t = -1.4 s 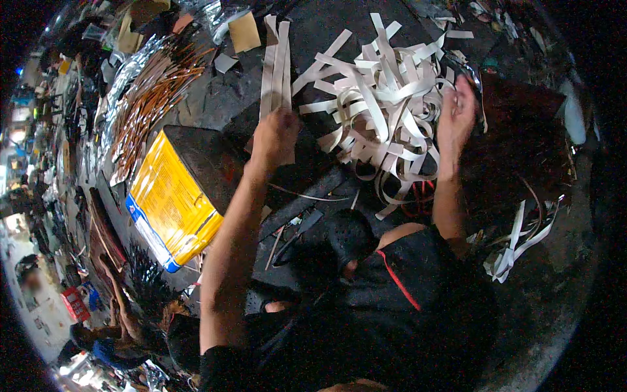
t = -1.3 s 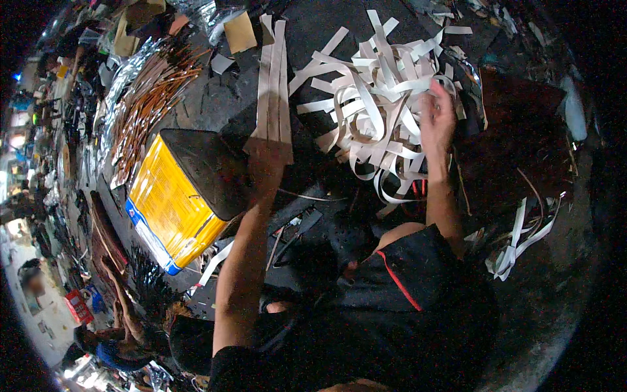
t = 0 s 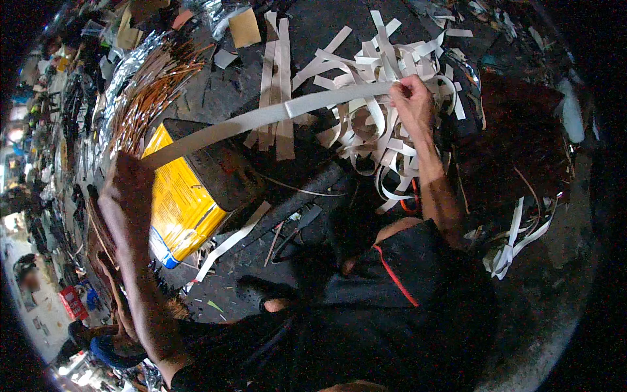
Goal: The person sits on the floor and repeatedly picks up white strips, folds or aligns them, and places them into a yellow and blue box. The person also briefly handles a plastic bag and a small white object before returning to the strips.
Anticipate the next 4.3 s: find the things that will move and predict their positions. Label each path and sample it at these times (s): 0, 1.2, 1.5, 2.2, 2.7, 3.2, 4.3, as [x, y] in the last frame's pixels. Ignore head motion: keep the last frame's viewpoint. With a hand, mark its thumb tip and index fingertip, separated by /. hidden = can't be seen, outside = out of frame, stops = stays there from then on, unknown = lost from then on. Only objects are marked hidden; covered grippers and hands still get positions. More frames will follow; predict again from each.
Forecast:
white strip: [279, 112] [363, 124] [363, 124] hidden hidden hidden hidden
white strip: hidden [282, 88] [280, 91] [294, 80] [256, 120] [198, 156] hidden
white strip: [266, 83] [266, 83] [266, 83] [266, 83] [266, 83] [266, 83] [322, 75]
left hand: [145, 162]/[138, 162] [295, 144]/[283, 138] [283, 144]/[281, 143] [299, 145]/[294, 138] [82, 210]/[79, 211] [176, 128]/[178, 115] [289, 116]/[293, 119]
right hand: [392, 86]/[396, 86] [406, 100]/[418, 86] [324, 140]/[320, 135] [306, 139]/[304, 133] [419, 82]/[428, 82] [438, 63]/[434, 60] [313, 132]/[312, 126]

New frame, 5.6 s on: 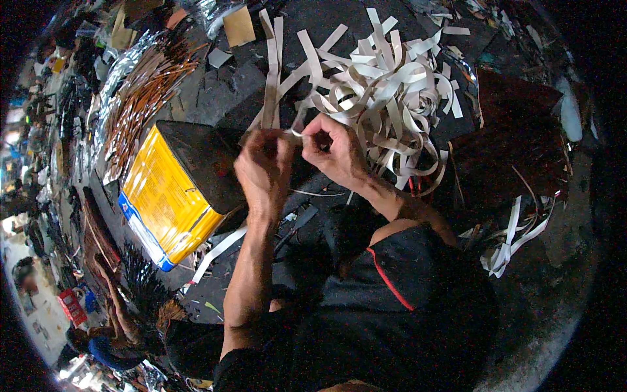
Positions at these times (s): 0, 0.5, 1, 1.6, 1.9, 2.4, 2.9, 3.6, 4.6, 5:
white strip: [316, 80] [252, 116] [361, 75] [373, 74] hidden hidden hidden hidden hidden hidden
white strip: [271, 73] [271, 73] [271, 75] [272, 76] [282, 78] [265, 82] [262, 85] [260, 96] [261, 102] [278, 107]
left hand: [275, 133]/[273, 136] [62, 216]/[61, 218] [330, 19]/outside [266, 136]/[256, 135] [280, 132]/[275, 120] [284, 131]/[282, 104] [300, 135]/[283, 102] [293, 141]/[275, 117] [295, 147]/[290, 140] [209, 156]/[208, 128]
right hand: [303, 140]/[306, 138] [445, 93]/[450, 97] [468, 65]/[474, 55] [320, 123]/[315, 110] [288, 130]/[289, 119] [306, 128]/[299, 118] [306, 129]/[304, 124] [306, 139]/[301, 136] [306, 142]/[305, 122] [366, 75]/[361, 72]

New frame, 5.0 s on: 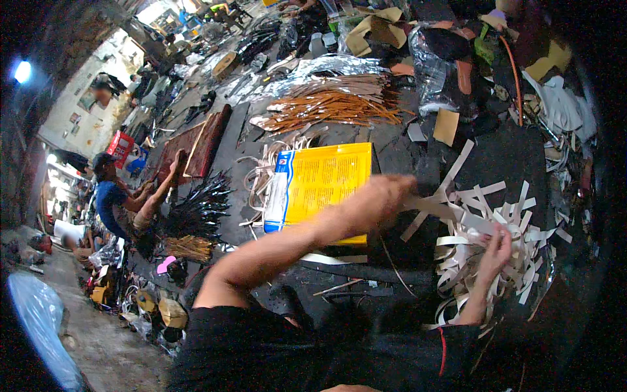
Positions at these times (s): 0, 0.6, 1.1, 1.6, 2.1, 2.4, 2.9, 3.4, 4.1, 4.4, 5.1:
white strip: [446, 212] [327, 161] [487, 245] [490, 243] hidden hidden hidden hidden hidden hidden hidden
white strip: [451, 197] [451, 197] [451, 197] [451, 196] [454, 201] [456, 208] [461, 208] [430, 212] [494, 258] stops
white strip: [440, 191] [440, 191] [440, 191] [440, 191] [440, 191] [440, 191] [440, 191] [440, 191] [440, 191] [430, 198] [450, 203]
left hand: [395, 203]/[408, 187] [324, 150]/[321, 150] [449, 190]/[452, 184] [405, 210]/[394, 206] [411, 230]/[406, 222] [414, 229]/[417, 233] [431, 243]/[431, 238] [250, 145]/[249, 127] [453, 236]/[447, 227] [400, 258]/[395, 253] [422, 234]/[424, 232]
right hand: [495, 231]/[493, 227] [535, 250]/[536, 244] [540, 280]/[548, 276] [450, 240]/[452, 233] [424, 234]/[423, 239] [440, 223]/[436, 222] [437, 245]/[442, 238] [529, 279]/[531, 283] [530, 277]/[541, 273] [473, 253]/[481, 243] [444, 221]/[442, 221]

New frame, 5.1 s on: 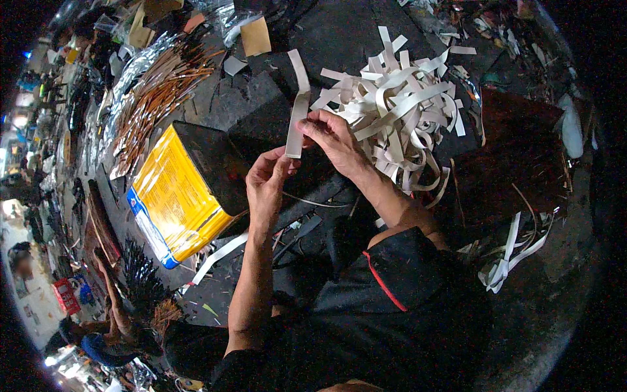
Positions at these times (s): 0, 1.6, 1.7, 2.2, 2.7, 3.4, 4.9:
white strip: [301, 101] [314, 119] [314, 122] [312, 107] [314, 134] [167, 156] [186, 190]
left hand: [286, 156]/[289, 151] [297, 194]/[298, 189] [295, 195]/[295, 190] [298, 166]/[301, 168] [264, 158]/[256, 150] [106, 167]/[102, 171] [153, 229]/[157, 227]
right hand: [302, 125]/[302, 125] [326, 163]/[329, 156] [325, 160]/[329, 156] [314, 126]/[315, 125] [348, 124]/[351, 125] [400, 74]/[398, 53] [150, 228]/[148, 225]

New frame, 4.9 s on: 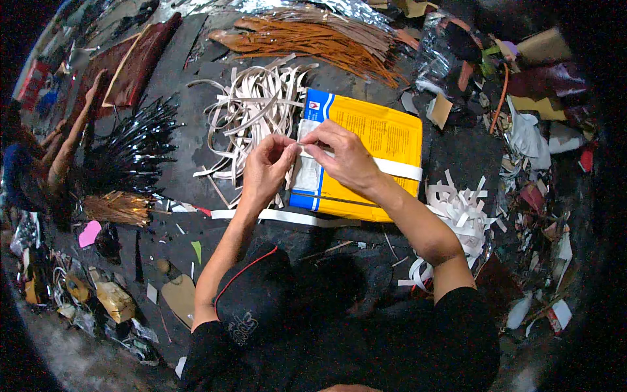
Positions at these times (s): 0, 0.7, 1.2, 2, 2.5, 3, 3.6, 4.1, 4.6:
left hand: [294, 147]/[292, 148] [292, 144]/[291, 148] [303, 140]/[300, 146] [294, 147]/[294, 152] [288, 147]/[292, 154] [274, 150]/[276, 156] [285, 146]/[290, 156] [283, 150]/[285, 157] [266, 150]/[269, 155]
right hand: [310, 148]/[309, 142] [316, 152]/[306, 143] [311, 154]/[310, 144] [308, 155]/[308, 148] [307, 158]/[307, 149] stops

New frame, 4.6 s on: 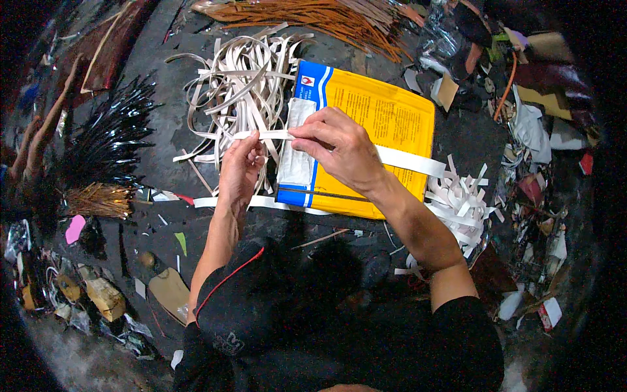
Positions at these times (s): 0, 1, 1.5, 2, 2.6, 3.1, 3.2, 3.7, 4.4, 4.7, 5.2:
white strip: [384, 155] [288, 134] [284, 136] [276, 136] [270, 136] [268, 135] [262, 136] [252, 135] hidden hidden hidden
white strip with red tip: [265, 202] [265, 202] [265, 202] [265, 202] [265, 202] [265, 202] [265, 202] [265, 202] [265, 202] [261, 215] outside
left hand: [252, 132]/[256, 137] [242, 128]/[254, 134] [257, 133]/[260, 142] [276, 134]/[282, 142] [248, 136]/[252, 140] [233, 136]/[235, 144] [229, 136]/[231, 145] [212, 138]/[217, 142] [256, 200]/[253, 190] [262, 213]/[262, 202] [264, 222]/[267, 184]
right hand: [299, 145]/[298, 134] [300, 145]/[299, 134] [300, 146]/[298, 136] [302, 147]/[301, 136] [305, 144]/[304, 136] [302, 144]/[304, 137] [304, 145]/[306, 138] [306, 149]/[300, 142] [313, 126]/[315, 107] [308, 138]/[307, 122] [337, 216]/[331, 207]

